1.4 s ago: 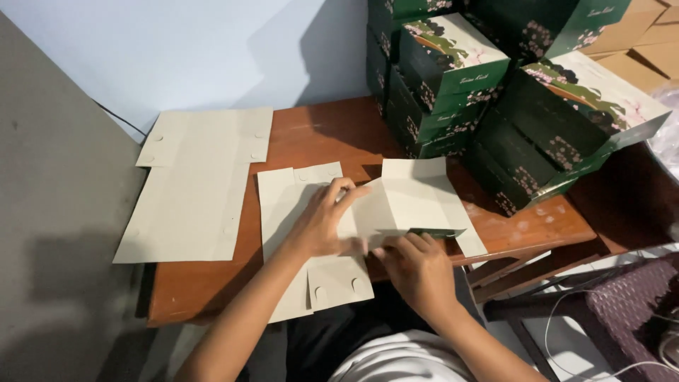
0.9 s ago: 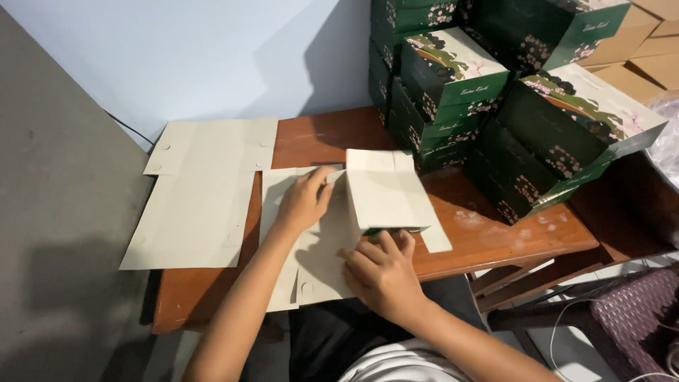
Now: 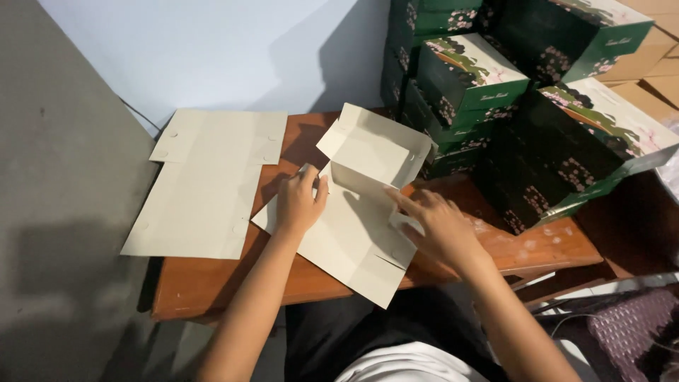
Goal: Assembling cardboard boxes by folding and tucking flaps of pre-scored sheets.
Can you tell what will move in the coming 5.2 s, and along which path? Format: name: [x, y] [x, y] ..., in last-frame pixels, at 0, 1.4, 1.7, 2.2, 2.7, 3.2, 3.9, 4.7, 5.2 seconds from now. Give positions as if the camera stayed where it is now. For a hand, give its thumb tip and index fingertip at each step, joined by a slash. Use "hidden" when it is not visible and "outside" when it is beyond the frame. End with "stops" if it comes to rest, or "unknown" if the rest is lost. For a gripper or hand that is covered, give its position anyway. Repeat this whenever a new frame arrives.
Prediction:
green cardboard box blank with cream interior: [353, 202] [349, 206] [346, 207] [341, 199] [343, 202] [342, 200] stops
left hand: [323, 178]/[318, 180] [294, 205]/[295, 166] [288, 226]/[273, 196] [292, 217]/[281, 221] [299, 174]/[299, 192] [299, 183]/[298, 187] [306, 182]/[304, 187] [298, 188]/[292, 192] [298, 188]/[294, 192]
right hand: [404, 226]/[388, 193] [316, 207]/[308, 175] [318, 213]/[310, 176] [312, 214]/[301, 181] [302, 187]/[305, 171] [308, 201]/[312, 190] [304, 197]/[307, 196] [299, 202]/[304, 200] [299, 205]/[303, 199]

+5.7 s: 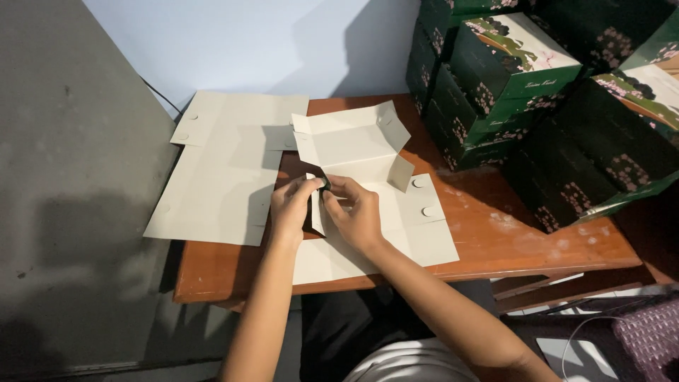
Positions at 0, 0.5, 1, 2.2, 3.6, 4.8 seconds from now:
left hand: [323, 178]/[317, 192] [321, 178]/[319, 189] [324, 185]/[321, 191] [323, 196]/[321, 212] [320, 187]/[313, 185] [401, 194]/[402, 188]
right hand: [324, 192]/[325, 181] [323, 194]/[326, 193] [327, 197]/[329, 201] [331, 203]/[330, 202] [359, 224]/[344, 209] [421, 188]/[417, 180]

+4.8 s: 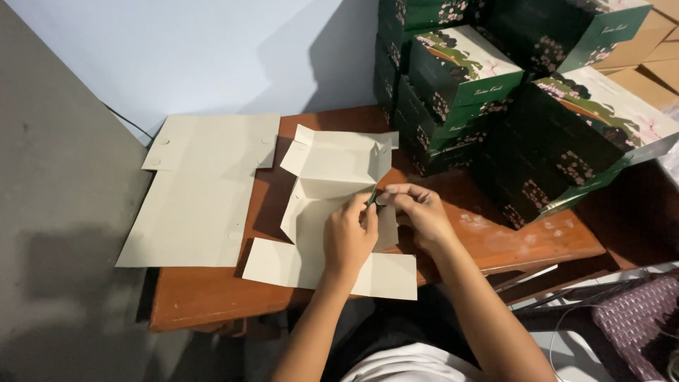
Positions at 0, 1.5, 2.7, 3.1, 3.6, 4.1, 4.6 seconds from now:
green cardboard box blank with cream interior: [333, 204] [335, 204] [335, 201] [334, 202] [345, 205] [344, 204] [337, 189]
left hand: [370, 203]/[370, 197] [376, 205]/[376, 202] [402, 216]/[377, 189] [399, 215]/[372, 194] [304, 268]/[284, 257] [307, 260]/[306, 235] [299, 227]/[289, 201]
right hand: [389, 196]/[386, 188] [381, 196]/[384, 194] [378, 217]/[370, 205] [389, 278]/[401, 229] [404, 262]/[424, 214] [400, 253]/[402, 229] [383, 217]/[387, 187]

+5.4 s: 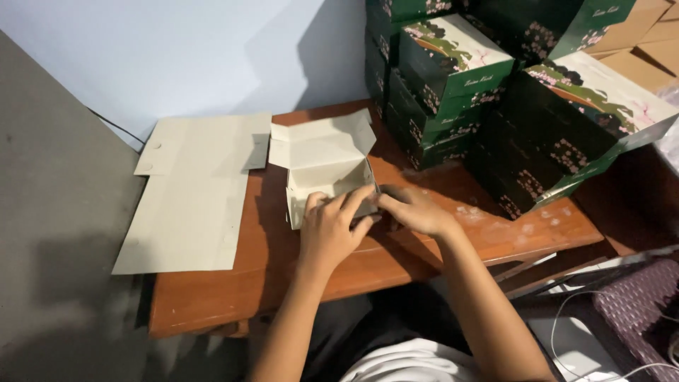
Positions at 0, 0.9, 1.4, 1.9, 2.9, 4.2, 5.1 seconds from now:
left hand: [371, 222]/[373, 187] [368, 204]/[368, 184] [365, 206]/[367, 184] [366, 205]/[370, 185] [369, 206]/[362, 204] [353, 230]/[353, 223] [353, 240]/[345, 233]
right hand: [365, 199]/[365, 200] [382, 184]/[375, 193] [377, 194]/[371, 197] [373, 193]/[371, 198] [374, 197]/[371, 197] [373, 222]/[369, 215] [352, 227]/[358, 223]

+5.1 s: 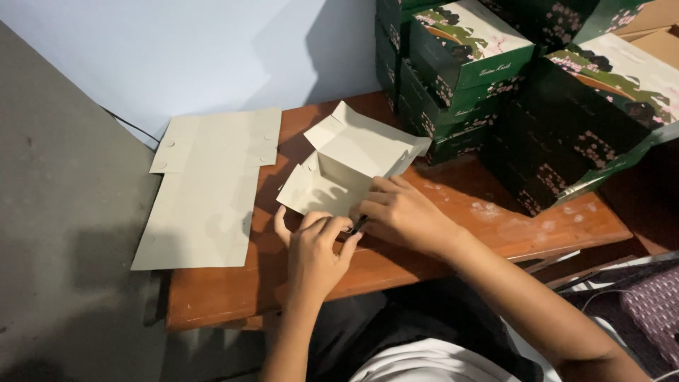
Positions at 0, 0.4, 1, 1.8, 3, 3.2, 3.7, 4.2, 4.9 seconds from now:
left hand: [361, 235]/[353, 228] [358, 231]/[357, 230] [357, 233]/[355, 239] [352, 230]/[350, 232] [286, 178]/[285, 179] [276, 181]/[274, 184] [295, 169]/[291, 169] [302, 199]/[295, 187] [335, 227]/[347, 222]
right hand: [361, 222]/[367, 218] [362, 227]/[370, 225] [364, 234]/[373, 233] [362, 218]/[373, 221] [364, 228]/[371, 225] [363, 226]/[371, 225] [362, 228]/[362, 226] [391, 191]/[384, 190] [351, 239]/[349, 228]

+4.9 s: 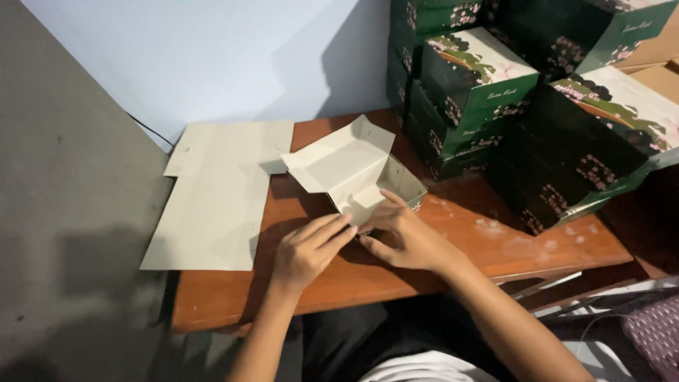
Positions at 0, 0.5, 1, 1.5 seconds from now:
green cardboard box blank with cream interior: [359, 176] [354, 170] [351, 173] [348, 166]
left hand: [345, 234]/[356, 230] [348, 221]/[346, 224] [348, 218]/[346, 225] [353, 217]/[351, 222]
right hand: [360, 246]/[358, 236] [360, 225]/[361, 220] [359, 219]/[362, 216] [359, 222]/[373, 226]

